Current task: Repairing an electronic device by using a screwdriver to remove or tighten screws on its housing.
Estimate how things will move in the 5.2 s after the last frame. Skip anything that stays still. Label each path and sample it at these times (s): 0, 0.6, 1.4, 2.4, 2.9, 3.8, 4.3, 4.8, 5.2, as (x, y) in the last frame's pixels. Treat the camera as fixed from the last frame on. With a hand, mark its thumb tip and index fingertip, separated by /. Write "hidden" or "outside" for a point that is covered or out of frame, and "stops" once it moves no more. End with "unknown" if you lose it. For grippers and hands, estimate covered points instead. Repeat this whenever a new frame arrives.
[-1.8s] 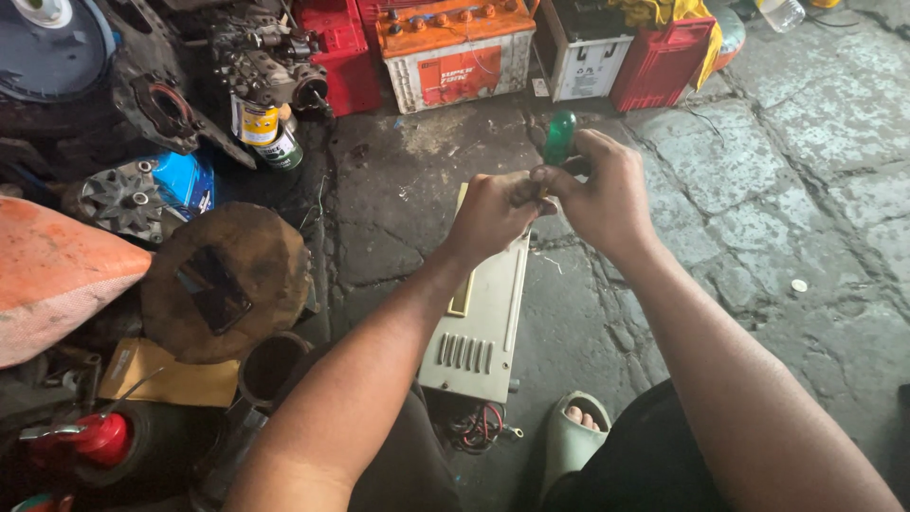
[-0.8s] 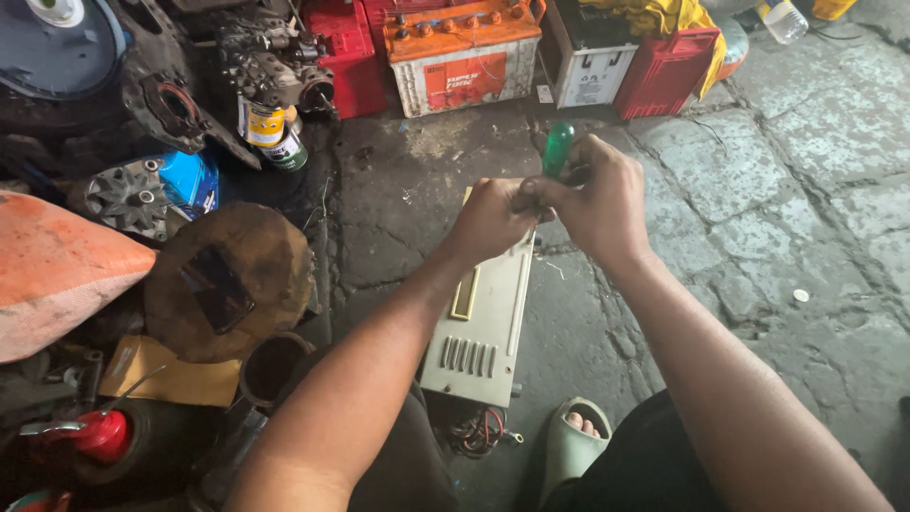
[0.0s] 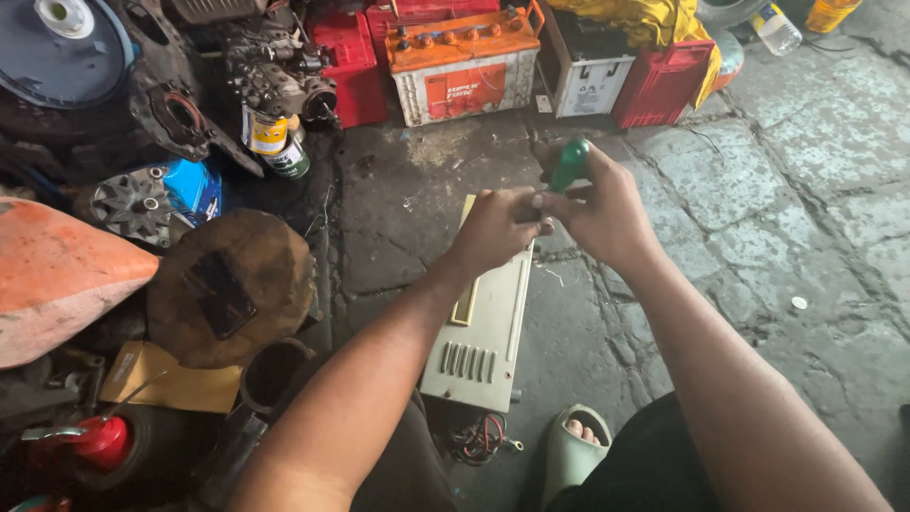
green-handled screwdriver: (562, 179) (530, 172) (512, 170) (571, 167) (611, 146) (603, 167) (574, 186) (548, 203) (522, 220)
left hand: (541, 222)/(545, 212) (539, 225)/(543, 202) (534, 223)/(527, 205) (529, 250)/(528, 244) (522, 241)/(521, 231) (419, 221)/(411, 225) (372, 309)/(369, 315) (368, 305)/(370, 316) (371, 238)/(365, 246)
right hand: (540, 200)/(547, 156) (516, 192)/(530, 159) (505, 205)/(518, 156) (562, 184)/(560, 134) (601, 161)/(605, 106) (592, 196)/(597, 170) unknown

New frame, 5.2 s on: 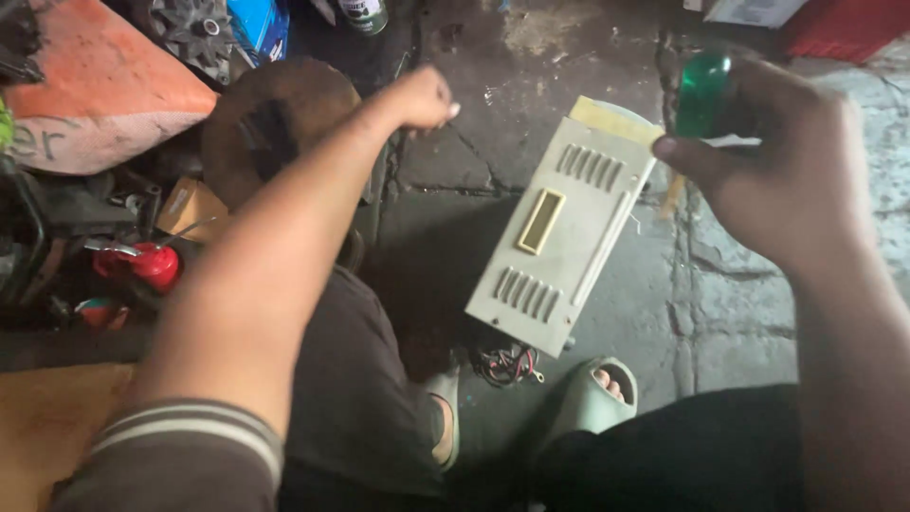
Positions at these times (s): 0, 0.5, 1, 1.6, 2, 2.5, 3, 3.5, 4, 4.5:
green-handled screwdriver: (694, 121) (627, 221) (495, 274) (506, 258) (505, 259) (475, 276) (477, 287) (477, 300) (483, 299) (471, 303)
left hand: (457, 112)/(448, 122) (556, 292)/(579, 269) (505, 304)/(530, 285) (501, 293)/(512, 281) (502, 289)/(512, 280) (482, 288)/(500, 288) (495, 307)/(510, 290) (498, 302)/(511, 277) (492, 317)/(510, 290) (490, 310)/(494, 281)
right hand: (670, 148)/(692, 91) (597, 243)/(676, 128) (491, 284)/(483, 221) (498, 276)/(506, 202) (497, 275)/(505, 204) (457, 288)/(480, 226) (501, 287)/(461, 248) (496, 301)/(466, 258) (492, 318)/(468, 265) (477, 324)/(451, 278)

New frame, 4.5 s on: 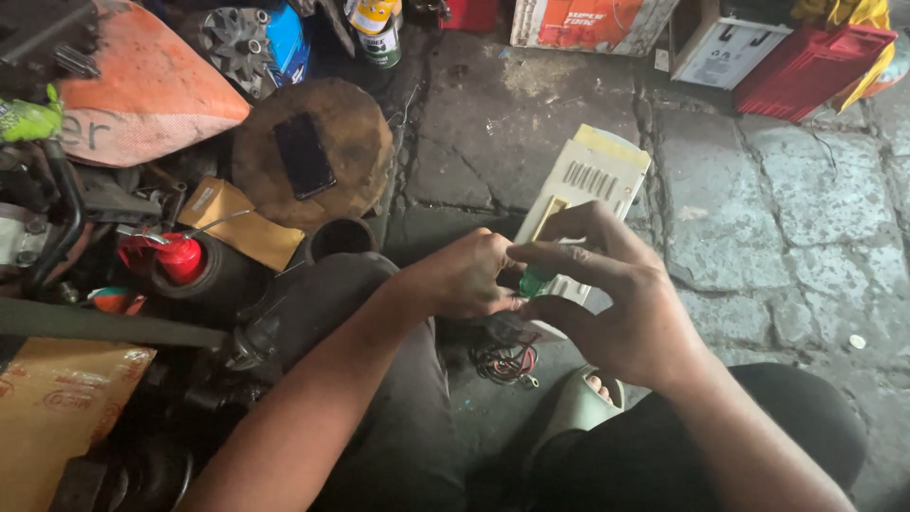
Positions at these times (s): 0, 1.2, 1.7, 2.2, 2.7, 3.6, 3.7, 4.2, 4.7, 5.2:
green-handled screwdriver: (532, 280) (532, 288) (540, 284) (534, 299) (526, 282) (512, 253) (516, 247) (492, 279) (573, 258) (689, 232)
left hand: (523, 307)/(526, 282) (530, 315)/(531, 280) (503, 302)/(523, 292) (503, 301)/(530, 289) (517, 306)/(537, 292) (500, 295)/(512, 289) (502, 299)/(514, 292) (499, 302)/(521, 283) (504, 307)/(508, 306) (512, 331)/(514, 323)
right hand: (534, 301)/(518, 257) (553, 288)/(527, 258) (558, 282)/(534, 252) (543, 310)/(523, 277) (523, 305)/(502, 251) (484, 263)/(493, 191) (484, 256)/(502, 187) (487, 296)/(449, 245) (602, 232)/(591, 198) (729, 204)/(738, 156)

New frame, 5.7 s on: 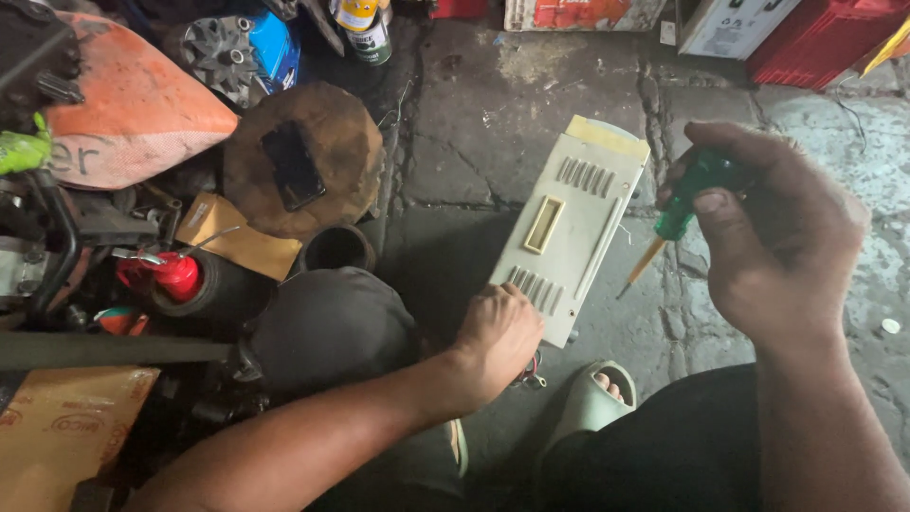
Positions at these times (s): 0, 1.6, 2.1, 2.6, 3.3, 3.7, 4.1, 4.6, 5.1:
green-handled screwdriver: (677, 216) (656, 331) hidden hidden (613, 252) (648, 252) (680, 262) (669, 257) (695, 438)
beige metal inverter box with vents: (566, 232) (567, 227) (588, 248) (604, 264) (581, 238) (610, 261) (612, 279) (622, 273) (579, 245)
left hand: (509, 323)/(501, 314) (422, 263)/(419, 271) (452, 215)/(446, 214) (446, 220)/(437, 208) (539, 270)/(536, 259) (619, 295)/(591, 244) (525, 261)/(521, 264) (616, 223)/(590, 211) (599, 229)/(548, 178)
right hand: (697, 178)/(700, 136) (561, 337)/(594, 238) unknown

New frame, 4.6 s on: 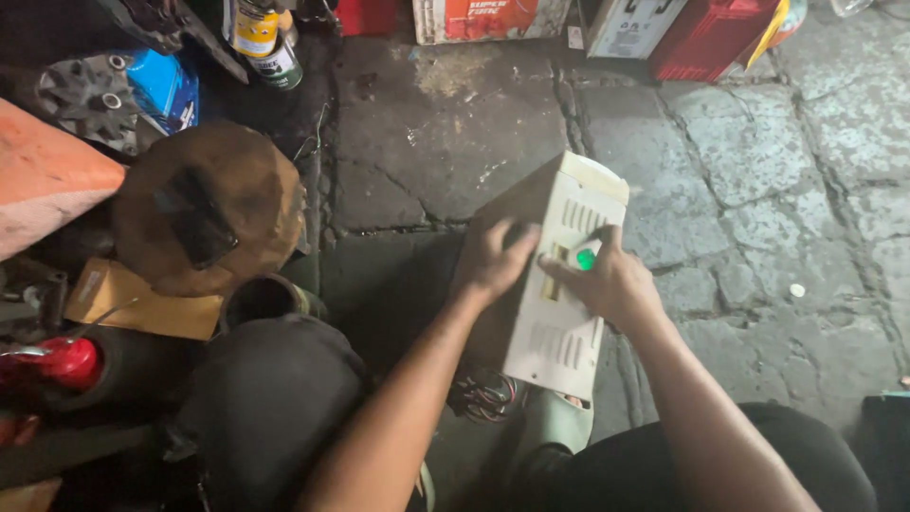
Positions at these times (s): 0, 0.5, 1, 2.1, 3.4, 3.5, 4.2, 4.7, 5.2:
green-handled screwdriver: (586, 260) (642, 339) stops
beige metal inverter box with vents: (547, 277) (507, 255) (518, 249) (564, 285) (566, 278) (554, 271) (495, 264) (500, 261) (502, 266)
left hand: (536, 231)/(512, 219) (521, 239)/(467, 192) (533, 226)/(478, 182) (532, 256)/(523, 256) (474, 242)/(472, 264) (456, 242)/(463, 269) (397, 244)/(397, 282) (405, 230)/(411, 270) (389, 275)/(387, 287)
right hand: (543, 267)/(609, 232) (614, 280)/(625, 286) (612, 230)/(614, 240) (592, 265)/(680, 247) (594, 241)/(663, 210) (584, 238)/(645, 202) (563, 242)/(568, 208) (570, 229)/(569, 241) (588, 212)/(585, 232)

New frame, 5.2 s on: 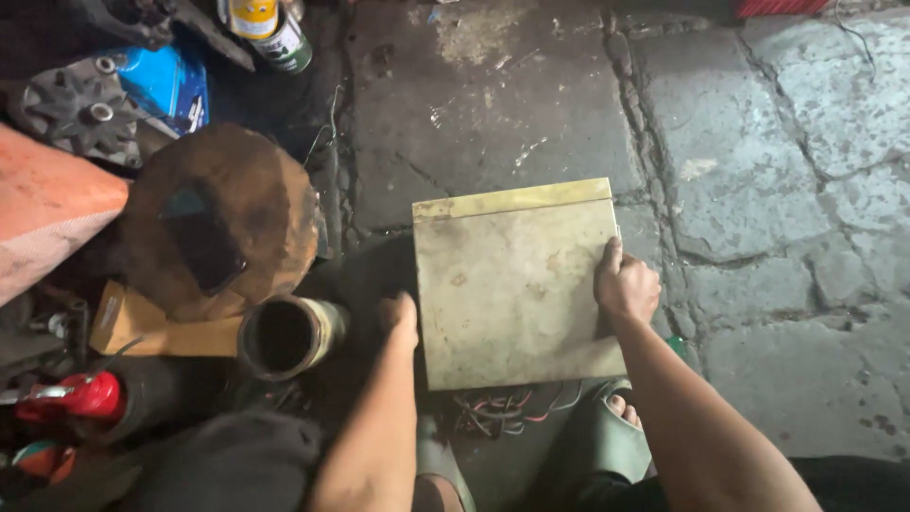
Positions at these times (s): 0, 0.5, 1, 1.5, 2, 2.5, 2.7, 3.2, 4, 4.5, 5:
green-handled screwdriver: (680, 353) (680, 353) (680, 353) (680, 353) (680, 353) (680, 353) (680, 353) (684, 344) (690, 329) (759, 208) (659, 237)
beige metal inverter box with vents: (519, 287) (511, 295) (553, 293) (574, 267) (512, 285) (539, 311) (593, 339) (555, 334) (552, 373) (547, 382) (547, 382)
left hand: (402, 291)/(402, 302) (421, 290)/(436, 295) (463, 291)/(444, 291) (495, 238)/(473, 247) (432, 261)/(407, 280) (506, 318)/(469, 342) (572, 321)/(521, 323) (535, 316)/(482, 296) (511, 281)/(471, 275) (555, 233)/(557, 194) (585, 224)/(604, 207)
right hand: (614, 238)/(611, 256) (615, 241)/(613, 262) (645, 250)/(657, 257) (670, 244)/(684, 276) (603, 265)/(614, 292) (577, 313)/(578, 314) (583, 325)/(584, 319) (638, 335)/(636, 336) (689, 331)/(698, 326) (726, 150)/(862, 16) (619, 193)/(660, 137)

